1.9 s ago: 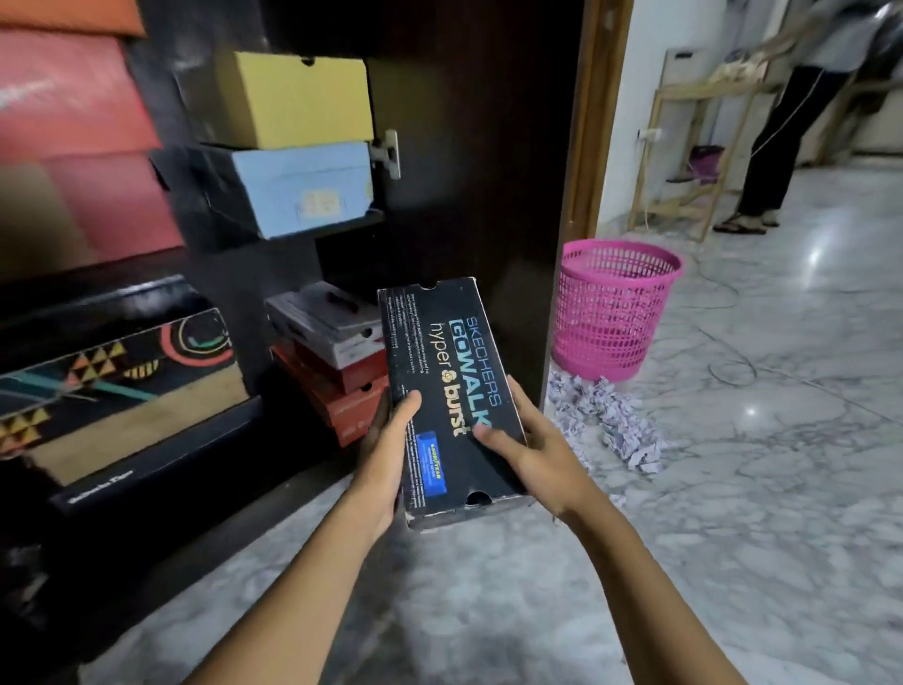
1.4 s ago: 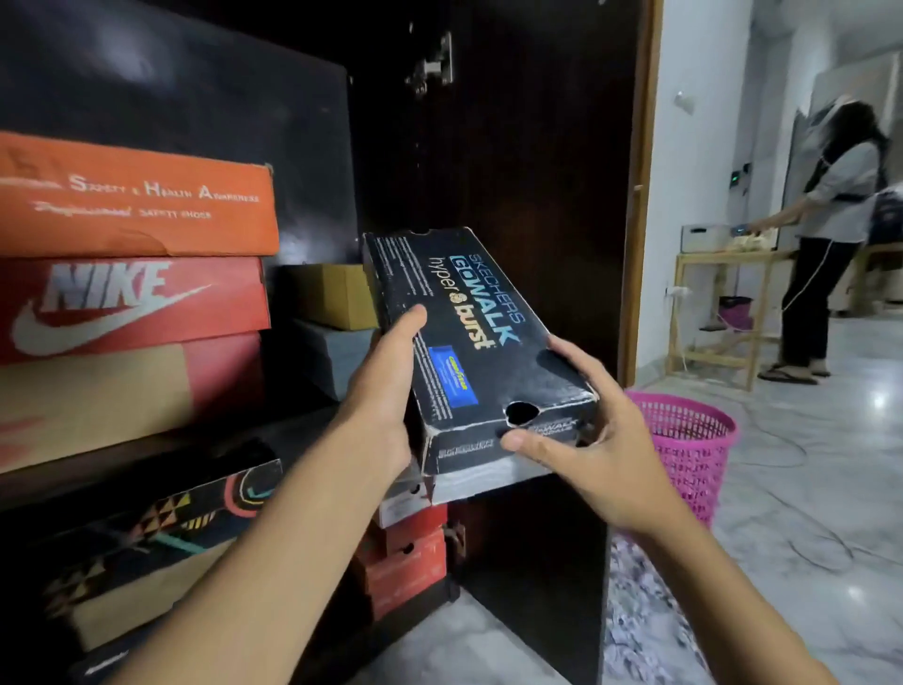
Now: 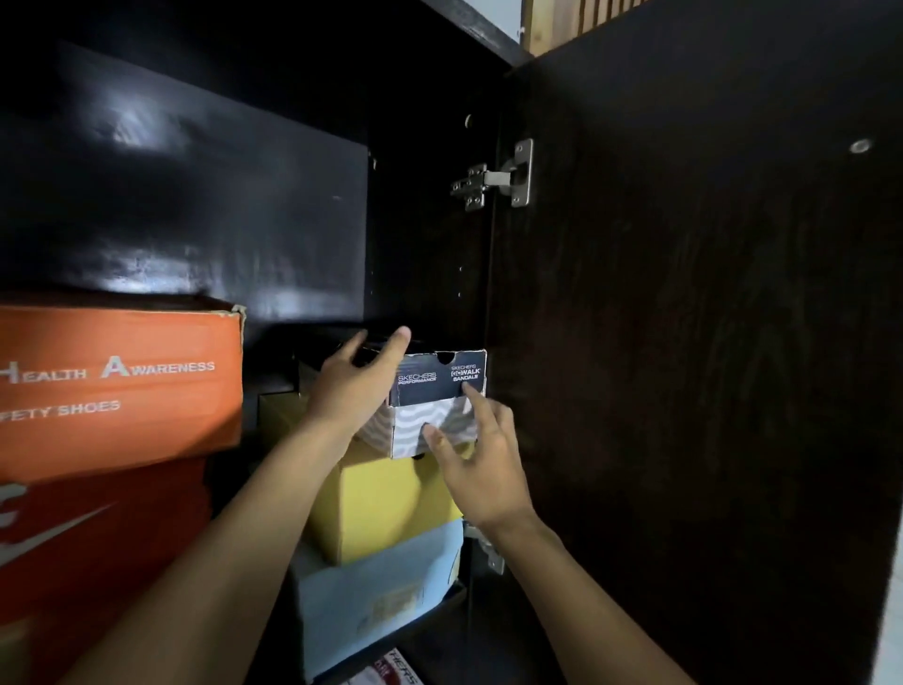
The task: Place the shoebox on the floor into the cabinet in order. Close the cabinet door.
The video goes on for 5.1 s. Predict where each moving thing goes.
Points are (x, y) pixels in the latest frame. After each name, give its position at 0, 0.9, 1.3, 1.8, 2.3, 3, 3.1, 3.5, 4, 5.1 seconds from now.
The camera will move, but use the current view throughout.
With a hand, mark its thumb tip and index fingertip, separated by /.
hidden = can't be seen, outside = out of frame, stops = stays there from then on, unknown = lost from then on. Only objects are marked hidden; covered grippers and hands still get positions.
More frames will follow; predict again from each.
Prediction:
dark cabinet door: (691, 381) (691, 381) (667, 506) (449, 463) (384, 435) (374, 412) (371, 416) (366, 425) stops
left hand: (413, 319)/(376, 326) (659, 334)/(646, 346) outside/(853, 282) (475, 443)/(419, 268) (220, 391)/(178, 278) (192, 378)/(169, 311) (177, 395)/(169, 327) unknown
right hand: (426, 428)/(464, 381) (873, 452)/(900, 395) (824, 552)/(820, 443) outside/(467, 516) (198, 615)/(266, 450) (197, 561)/(232, 450) (208, 577)/(238, 450) outside unknown

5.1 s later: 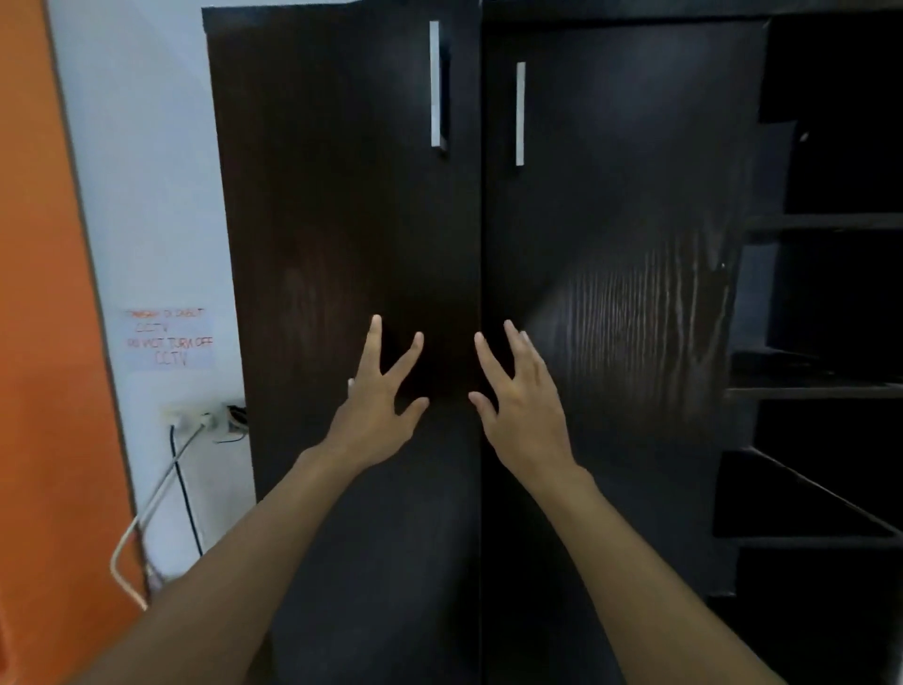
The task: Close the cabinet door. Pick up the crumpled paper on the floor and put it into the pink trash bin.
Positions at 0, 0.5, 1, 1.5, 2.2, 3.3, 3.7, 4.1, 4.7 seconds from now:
dark cabinet door: (360, 353) (350, 334) (373, 432) (373, 432) hidden hidden hidden hidden hidden
left hand: (429, 402)/(422, 333) (437, 418)/(417, 349) (551, 521)/(552, 500) outside outside outside outside outside outside
right hand: (474, 393)/(483, 331) (477, 412)/(482, 354) (617, 543)/(608, 528) outside outside outside outside outside outside

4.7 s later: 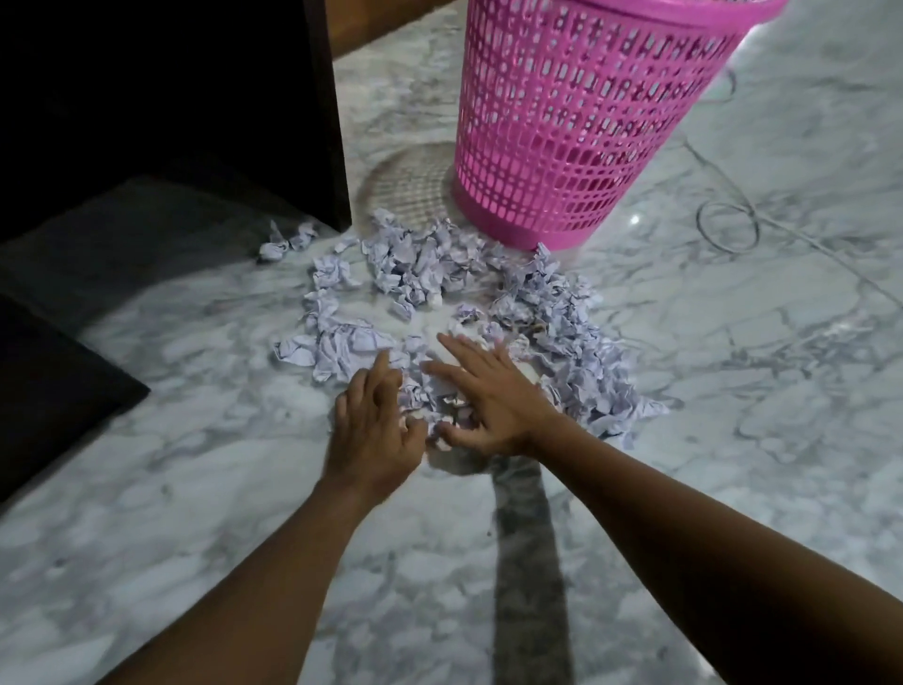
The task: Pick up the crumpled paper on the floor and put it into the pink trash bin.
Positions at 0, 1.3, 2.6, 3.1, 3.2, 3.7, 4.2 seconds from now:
handful of crumpled paper: (451, 403) (566, 400) (537, 393) (550, 379) (557, 373) (658, 186) hidden
handful of crumpled paper: (409, 403) (416, 403) (471, 371) (498, 361) (496, 356) (526, 247) outside
left hand: (414, 418)/(398, 369) (419, 399)/(406, 388) (477, 371)/(469, 324) (495, 368)/(489, 354) (490, 363)/(482, 355) (511, 254)/(507, 276) outside
right hand: (435, 421)/(423, 357) (570, 378)/(576, 360) (536, 430)/(521, 378) (535, 419)/(528, 366) (534, 390)/(535, 357) (587, 217)/(588, 202) outside

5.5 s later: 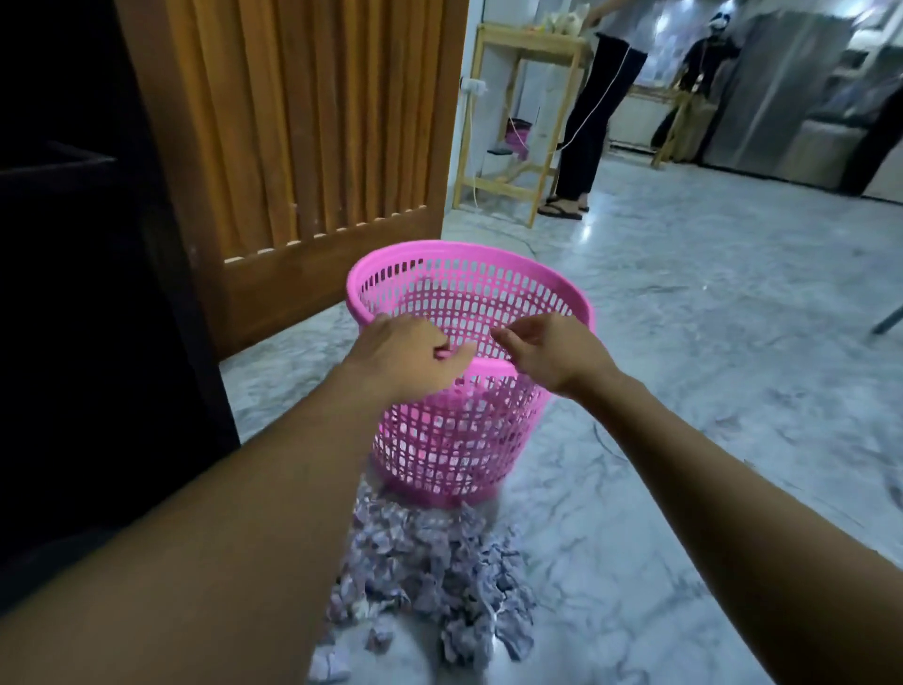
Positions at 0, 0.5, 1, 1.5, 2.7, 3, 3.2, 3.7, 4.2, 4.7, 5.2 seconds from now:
handful of crumpled paper: (480, 586) (480, 586) (480, 586) (445, 590) (379, 545) (386, 379) (448, 302) (468, 372) hidden hidden hidden
handful of crumpled paper: hidden hidden hidden (390, 570) (361, 579) (348, 564) (309, 527) (378, 298) hidden hidden hidden
left hand: (473, 341)/(424, 370) (480, 400)/(442, 404) (479, 530)/(434, 463) (428, 612)/(387, 543) (398, 608)/(380, 569) (369, 570)/(353, 577) (343, 531)/(330, 541) (404, 301)/(400, 296) (491, 355)/(481, 363) (493, 421)/(460, 427) (446, 569)/(427, 510)
right hand: (494, 327)/(508, 363) (529, 353)/(538, 405) (487, 633)/(507, 563) (436, 634)/(447, 551) (386, 564)/(383, 529) (383, 377)/(373, 360) (439, 281)/(434, 286) (462, 347)/(454, 327) (533, 373)/(524, 384) (559, 427)/(570, 402) outside/(490, 674)

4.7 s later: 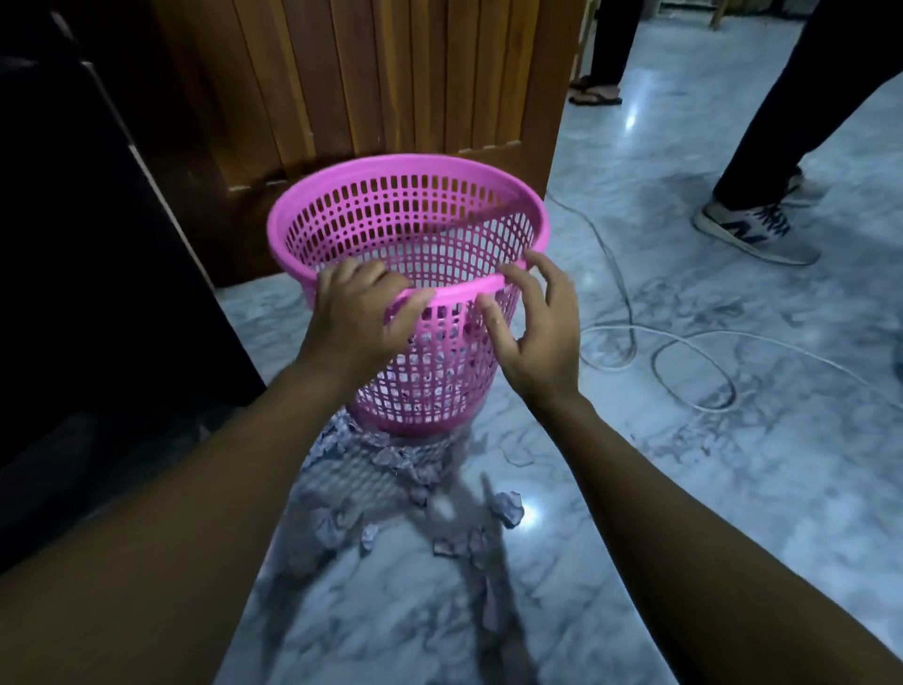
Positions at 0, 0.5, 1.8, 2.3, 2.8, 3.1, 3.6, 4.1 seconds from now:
handful of crumpled paper: (473, 544) (473, 544) (472, 524) (377, 457) (363, 478) (357, 472) (355, 471) (218, 349)
handful of crumpled paper: hidden (257, 531) (257, 531) (236, 530) (271, 501) (277, 508) (288, 502) (215, 387)
left hand: (419, 290)/(398, 300) (404, 422)/(388, 378) (354, 535)/(367, 512) (295, 482)/(295, 476) (298, 499)/(270, 481) (296, 513)/(280, 507) (303, 502)/(291, 504) (249, 388)/(256, 392)
right hand: (488, 296)/(504, 274) (449, 562)/(458, 507) (456, 525)/(477, 538) (386, 471)/(387, 465) (364, 493)/(365, 455) (360, 480)/(369, 449) (358, 480)/(360, 481) (198, 353)/(206, 345)

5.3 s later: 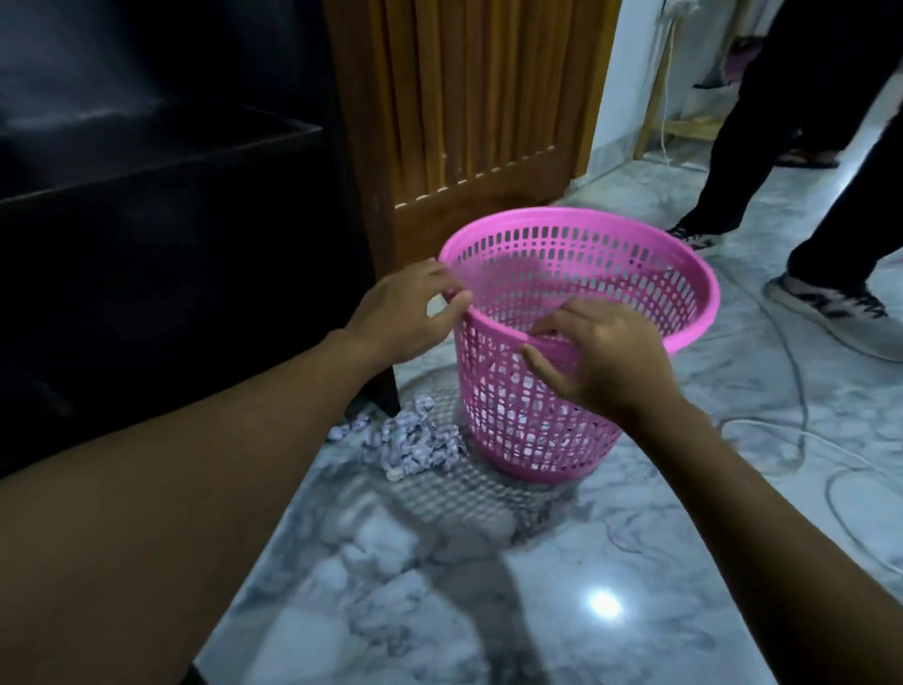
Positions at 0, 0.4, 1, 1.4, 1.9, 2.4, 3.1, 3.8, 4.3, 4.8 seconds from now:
pink plastic trash bin: (564, 339) (564, 339) (564, 339) (564, 339) (564, 339) (564, 339) (564, 339) (564, 339) (545, 348) (474, 408)
handful of crumpled paper: (416, 441) (407, 447) (411, 457) (424, 445) (478, 438) (489, 461) (461, 200) hidden hidden hidden
handful of crumpled paper: (347, 427) (370, 432) (376, 447) (390, 445) (408, 444) (402, 401) (391, 316) (548, 286) hidden hidden
left hand: (468, 295)/(464, 299) (385, 436)/(360, 407) (378, 442)/(373, 419) (387, 438)/(378, 436) (416, 430)/(410, 433) (400, 436)/(404, 436) (410, 294)/(399, 316) (568, 231)/(556, 239) (472, 301)/(452, 276) (325, 391)/(325, 365)
right hand: (527, 344)/(541, 336) (391, 472)/(392, 434) (388, 457)/(396, 439) (398, 444)/(408, 423) (440, 429)/(446, 425) (460, 456)/(467, 442) (419, 197)/(426, 200) (600, 253)/(611, 237) (682, 277)/(686, 262) (603, 266)/(592, 268)

